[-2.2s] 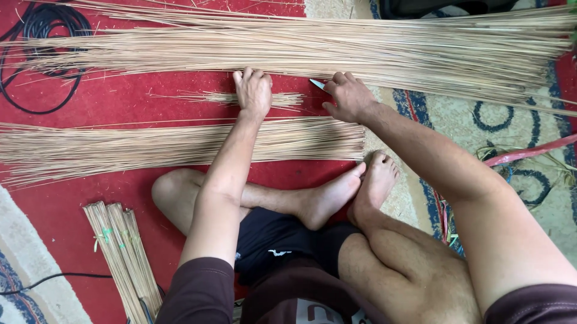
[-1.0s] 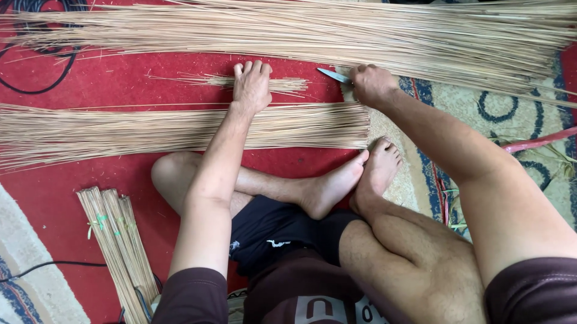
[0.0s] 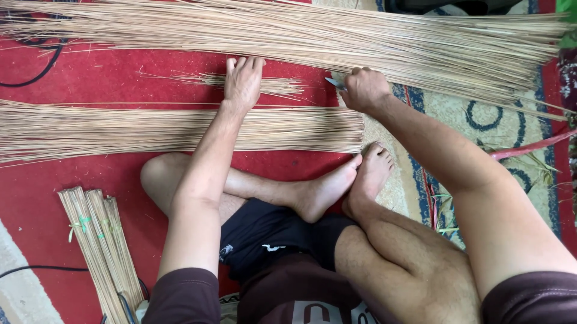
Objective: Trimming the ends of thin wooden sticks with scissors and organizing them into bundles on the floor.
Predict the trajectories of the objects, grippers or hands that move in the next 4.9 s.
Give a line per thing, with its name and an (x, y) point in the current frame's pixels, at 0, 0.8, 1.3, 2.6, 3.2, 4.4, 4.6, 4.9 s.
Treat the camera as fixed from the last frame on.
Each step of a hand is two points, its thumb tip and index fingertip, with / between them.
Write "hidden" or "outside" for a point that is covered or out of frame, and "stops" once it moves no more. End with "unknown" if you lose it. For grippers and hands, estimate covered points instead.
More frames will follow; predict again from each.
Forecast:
scissors with dark handles: (342, 86) (356, 79) (355, 80) (363, 94) (352, 82) stops
left hand: (251, 78)/(259, 64) (275, 90)/(287, 71) (271, 88)/(282, 68) (269, 112)/(268, 100) (268, 119)/(262, 110) (284, 42)/(281, 31) (286, 35)/(283, 15) (286, 32)/(282, 15)
right hand: (344, 91)/(360, 92) (353, 99)/(364, 96) (355, 95)/(366, 93) (353, 107)/(349, 102) (338, 117)/(343, 108) (343, 35)/(342, 28) (340, 38)/(337, 32) (336, 33)/(337, 28)

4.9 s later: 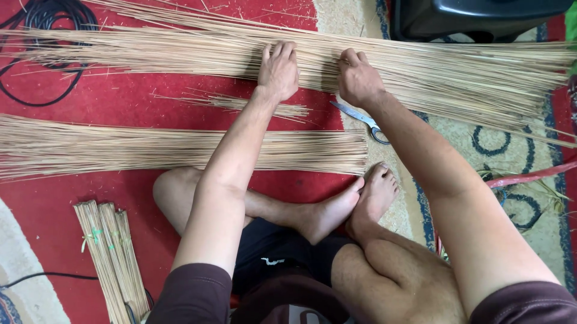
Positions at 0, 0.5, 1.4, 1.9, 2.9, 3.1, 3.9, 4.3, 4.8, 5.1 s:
long thin wooden stick: hidden (313, 74) (215, 134) (199, 136) (189, 125) (193, 131) (196, 135) hidden hidden hidden
left hand: (294, 70)/(289, 53) (307, 100)/(304, 81) (316, 143)/(314, 139) (294, 142)/(290, 139) (296, 132)/(297, 132) (301, 135)/(301, 135) (300, 144)/(303, 142) (306, 149)/(302, 143) (299, 142)/(298, 137) (293, 144)/(300, 137)
right hand: (343, 74)/(344, 69) (355, 95)/(352, 79) (328, 146)/(331, 141) (345, 146)/(347, 143) (356, 137)/(347, 132) (366, 137)/(358, 136) (357, 152)/(359, 145) (357, 151)/(359, 146) (355, 144)/(358, 140) (353, 149)/(356, 143)

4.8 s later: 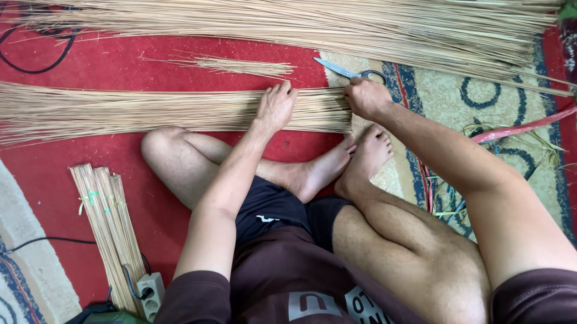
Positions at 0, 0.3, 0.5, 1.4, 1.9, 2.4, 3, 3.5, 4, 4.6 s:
long thin wooden stick: hidden hidden hidden hidden (176, 98) (151, 86) (196, 52) (193, 132) (195, 137) (166, 70)
thin wooden stick: hidden hidden hidden hidden hidden (176, 100) (195, 62) (193, 133) (195, 138) (166, 71)
left hand: (291, 102)/(290, 96) (286, 104)/(292, 97) (286, 104)/(296, 97) (299, 102)/(296, 100) (296, 102)/(294, 100) (292, 95)/(292, 96) (307, 76)/(302, 79) (301, 91)/(305, 101) (309, 90)/(312, 100) (301, 82)/(299, 80)
right hand: (346, 99)/(349, 96) (344, 104)/(347, 99) (346, 104)/(348, 100) (352, 100)/(356, 98) (351, 102)/(351, 100) (352, 99)/(348, 95) (365, 83)/(360, 80) (363, 74)/(360, 68) (361, 71)/(367, 58) (356, 81)/(357, 75)

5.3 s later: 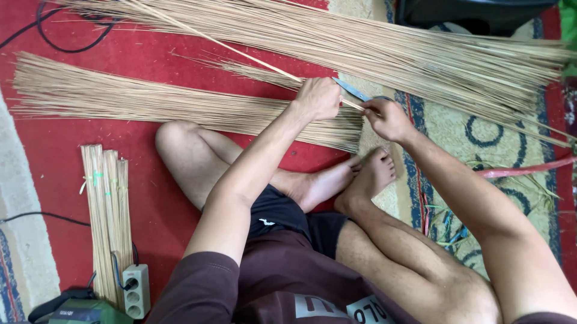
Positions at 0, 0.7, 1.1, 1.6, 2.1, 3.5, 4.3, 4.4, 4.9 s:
long thin wooden stick: (230, 49) (211, 77) (224, 75) (233, 76) (237, 78) (237, 86) (217, 72) (218, 78) (216, 88)
thin wooden stick: (230, 50) (211, 78) (215, 78) (228, 78) (232, 78) (237, 87) (217, 73) (218, 79) (216, 89)
left hand: (335, 101)/(329, 102) (316, 103)/(315, 103) (309, 108)/(310, 101) (316, 116)/(319, 106) (317, 109)/(318, 108) (334, 98)/(339, 97) (332, 94)/(339, 97) (343, 102)/(347, 99) (330, 116)/(334, 113)
right hand: (365, 113)/(360, 108) (366, 116)/(364, 114) (371, 113)/(367, 113) (366, 118)/(362, 117) (364, 121)/(360, 122) (377, 102)/(381, 104) (386, 77)/(382, 80) (361, 103)/(364, 103) (381, 125)/(379, 127)

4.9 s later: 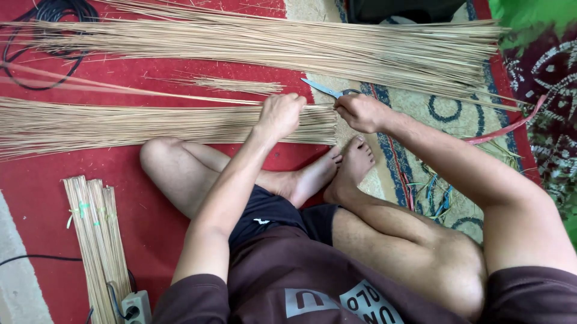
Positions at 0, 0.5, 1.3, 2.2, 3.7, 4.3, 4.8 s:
long thin wooden stick: (180, 96) (202, 104) (318, 125) (306, 119) (296, 128) (296, 133) (291, 139)
thin wooden stick: (180, 97) (202, 105) (318, 125) (320, 125) (336, 162) (333, 163) (315, 157)
left hand: (293, 111)/(297, 108) (298, 107)/(296, 106) (304, 127)/(304, 124) (290, 115)/(289, 114) (250, 101)/(238, 92) (240, 91)/(237, 84) (231, 99)/(234, 93)
right hand: (339, 109)/(338, 112) (349, 118)/(350, 116) (335, 128)/(328, 126) (329, 133)/(333, 132) (304, 131)/(300, 136) (305, 138)/(301, 143) (336, 114)/(342, 111)

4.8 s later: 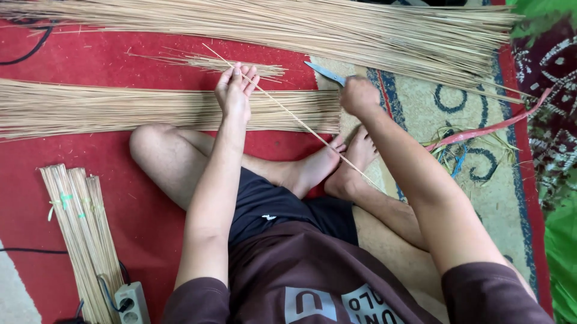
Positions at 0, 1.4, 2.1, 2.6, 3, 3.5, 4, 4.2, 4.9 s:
scissors with dark handles: (342, 81) (283, 68) (277, 70) (278, 71) (275, 73) (277, 73) (286, 61) (312, 52) (332, 65)
long thin wooden stick: (296, 119) (305, 134) (309, 135) (310, 136) (309, 136) (310, 136) (322, 140) (316, 134) (319, 132)
left hand: (233, 70)/(236, 63) (245, 84)/(247, 78) (260, 85)/(262, 78) (262, 85)/(263, 78) (262, 87)/(263, 82) (263, 85)/(266, 85) (262, 86)/(265, 82) (256, 84)/(260, 79) (244, 81)/(248, 75)
right hand: (344, 94)/(349, 91) (285, 83)/(311, 71) (279, 83)/(305, 72) (280, 86)/(307, 69) (278, 88)/(307, 72) (283, 89)/(308, 72) (288, 77)/(310, 62) (320, 73)/(336, 57) (347, 83)/(351, 73)

